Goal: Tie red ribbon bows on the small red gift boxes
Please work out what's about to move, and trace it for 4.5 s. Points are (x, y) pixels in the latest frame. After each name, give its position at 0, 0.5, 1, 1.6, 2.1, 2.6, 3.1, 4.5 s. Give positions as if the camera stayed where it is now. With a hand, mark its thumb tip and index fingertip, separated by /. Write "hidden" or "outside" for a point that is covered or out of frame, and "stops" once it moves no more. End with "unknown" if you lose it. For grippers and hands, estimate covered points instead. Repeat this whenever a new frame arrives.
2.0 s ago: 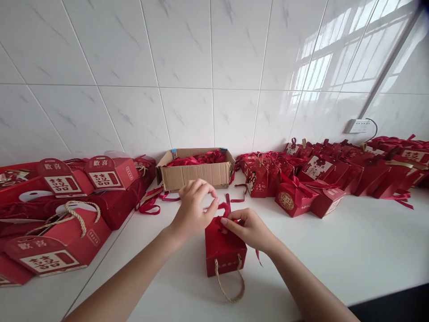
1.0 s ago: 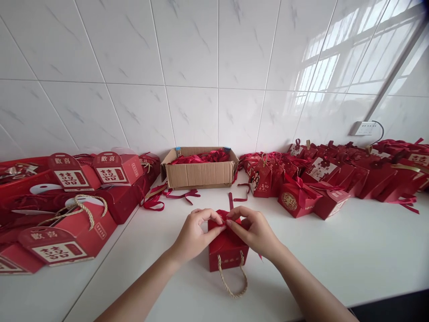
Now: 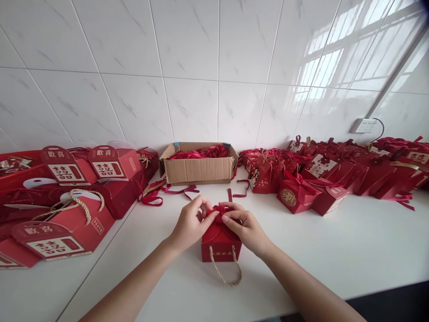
red gift box with gold rope handle: (221, 238) (217, 241) (217, 247) (219, 246) (217, 245) (219, 247) (220, 254) (219, 257)
red satin ribbon bow: (219, 211) (219, 214) (221, 221) (224, 229) (223, 231) (228, 241) (227, 248) (226, 250)
left hand: (216, 213)/(212, 215) (215, 218)/(217, 219) (213, 219)/(217, 222) (214, 224)/(218, 216) (212, 223)/(214, 208) (208, 222)/(213, 210) (211, 226)/(213, 231) (210, 231)/(206, 234)
right hand: (222, 215)/(217, 223) (222, 218)/(214, 224) (224, 231)/(217, 225) (231, 214)/(235, 216) (229, 218)/(215, 224) (232, 226)/(216, 237) (234, 232)/(213, 244) (229, 235)/(213, 246)

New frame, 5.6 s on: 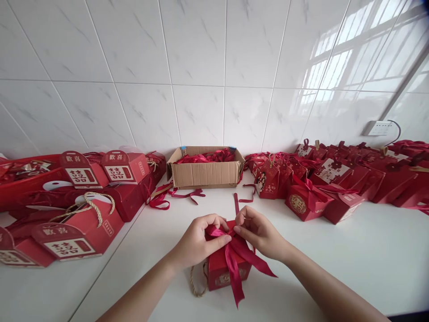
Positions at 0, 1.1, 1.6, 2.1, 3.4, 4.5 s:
left hand: (230, 234)/(213, 236) (233, 235)/(227, 235) (231, 233)/(214, 237) (230, 230)/(214, 237) (235, 236)/(221, 242) (235, 238)/(216, 239)

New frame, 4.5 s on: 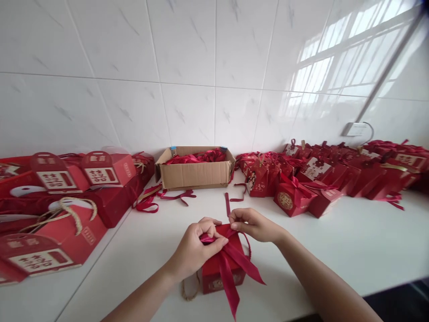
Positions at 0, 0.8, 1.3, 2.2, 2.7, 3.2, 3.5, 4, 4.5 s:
red gift box with gold rope handle: (222, 266) (229, 257) (225, 259) (268, 201) stops
red satin ribbon bow: (226, 245) (224, 243) (222, 240) (270, 188) stops
red gift box with rounded flaps: (109, 170) (109, 170) (109, 170) (109, 170) (109, 170) (109, 157) (109, 145) (204, 222) (204, 222)
long red satin ribbon: (147, 202) (147, 202) (147, 202) (147, 202) (147, 202) (147, 202) (147, 202) (150, 200) (163, 184)
left hand: (223, 237)/(204, 241) (224, 234)/(211, 240) (222, 229)/(206, 235) (189, 213)/(181, 196) (90, 181)/(60, 173) unknown
right hand: (228, 225)/(233, 229) (234, 231)/(232, 221) (251, 292)/(227, 230) (228, 215)/(227, 197) (225, 219)/(225, 210) (227, 215)/(228, 208) (227, 215)/(228, 209) (227, 215)/(227, 209) (222, 162)/(215, 160)

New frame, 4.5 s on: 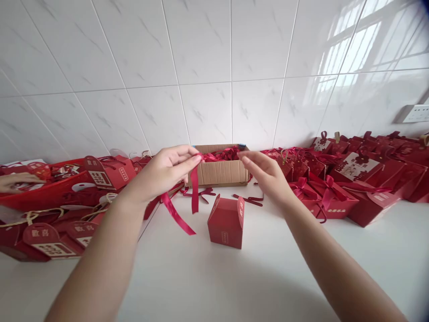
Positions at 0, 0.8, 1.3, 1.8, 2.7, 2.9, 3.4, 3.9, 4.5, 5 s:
long red satin ribbon: (188, 183) (263, 175) (306, 185) (321, 221) (281, 224) (281, 223) stops
right hand: (244, 161)/(237, 159) (383, 163)/(357, 186) unknown

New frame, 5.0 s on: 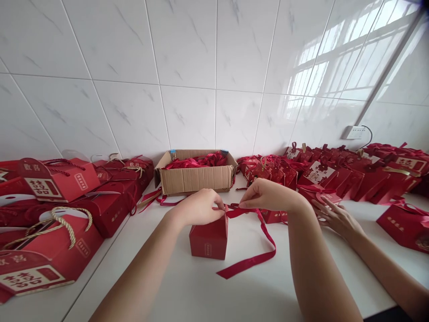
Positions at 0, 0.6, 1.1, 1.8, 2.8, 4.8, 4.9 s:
long red satin ribbon: (264, 227) (264, 226) (237, 226) (239, 231) (236, 232) (229, 212) (229, 211)
left hand: (224, 213)/(224, 215) (213, 201)/(212, 206) (208, 205)/(201, 204) unknown
right hand: (243, 208)/(247, 215) (240, 208)/(243, 212) (229, 182)/(230, 192) (211, 202)/(224, 211) (208, 212)/(213, 218) (239, 220)/(241, 218) (242, 221)/(245, 217)

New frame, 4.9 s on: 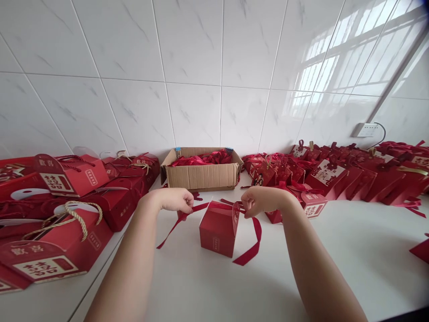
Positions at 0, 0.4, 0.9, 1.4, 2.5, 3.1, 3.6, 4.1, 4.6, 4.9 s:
red gift box with rounded flaps: (219, 230) (219, 230) (219, 230) (220, 235) (222, 238) (224, 240) (231, 249) (225, 246) stops
long red satin ribbon: (235, 208) (224, 208) (218, 209) (219, 211) (204, 189) (204, 188) (206, 189) (216, 185) (223, 189) (220, 194)
left hand: (191, 213)/(188, 213) (189, 206)/(174, 211) (197, 172)/(201, 184) (174, 140)/(201, 161) (207, 163)/(208, 156) (204, 159)/(201, 156) (205, 159)/(200, 157) (224, 167)/(215, 157) (233, 178)/(225, 165) (226, 178)/(221, 169)
right hand: (248, 218)/(251, 214) (248, 221)/(258, 215) (250, 171)/(261, 191) (285, 144)/(243, 157) (253, 164)/(247, 157) (256, 161)/(263, 133) (261, 160)/(258, 146) (249, 163)/(243, 163) (237, 172)/(231, 186) (237, 187)/(220, 191)

